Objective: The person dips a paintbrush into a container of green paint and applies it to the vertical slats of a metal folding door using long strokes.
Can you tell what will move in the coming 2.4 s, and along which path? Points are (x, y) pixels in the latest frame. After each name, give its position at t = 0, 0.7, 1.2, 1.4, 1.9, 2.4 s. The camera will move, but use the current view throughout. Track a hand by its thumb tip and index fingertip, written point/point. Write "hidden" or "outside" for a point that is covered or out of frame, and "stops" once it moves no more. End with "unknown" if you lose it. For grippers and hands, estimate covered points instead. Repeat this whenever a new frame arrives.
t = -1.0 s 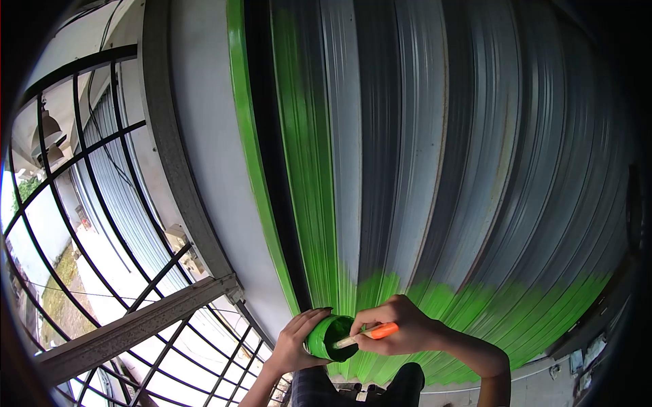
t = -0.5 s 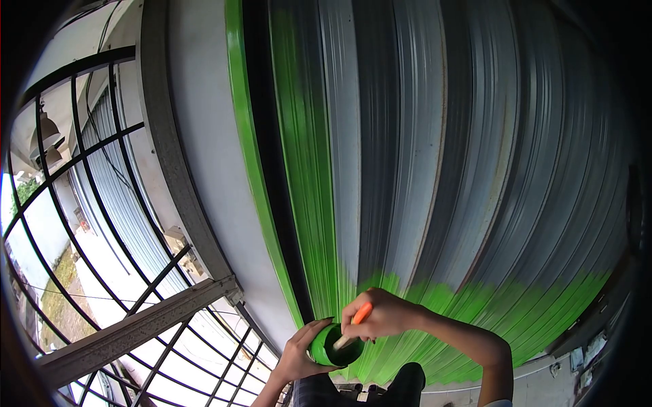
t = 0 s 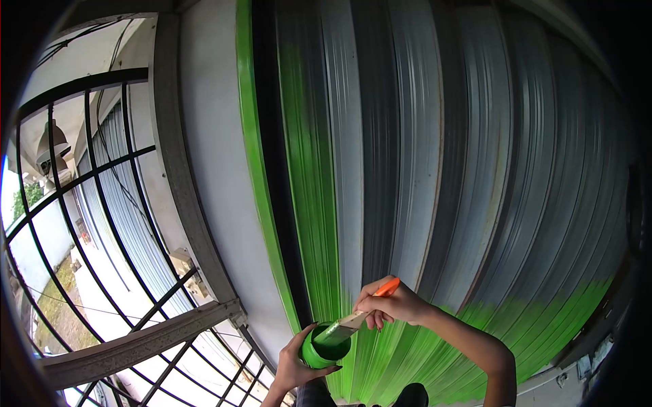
green paint container: (326, 346) (317, 334) (319, 330) (320, 313) (313, 325) (311, 326)
paintbrush with orange handle: (357, 314) (360, 307) (366, 293) (363, 174) (340, 170) (333, 53)
left hand: (339, 367)/(315, 325) (337, 356)/(305, 319) (336, 350)/(311, 318) (338, 335)/(315, 303) (326, 347)/(305, 311) (324, 348)/(302, 312)
right hand: (360, 305)/(358, 314) (376, 292)/(365, 300) (387, 281)/(372, 283) (375, 169)/(367, 166) (333, 171)/(337, 172) (327, 49)/(330, 55)

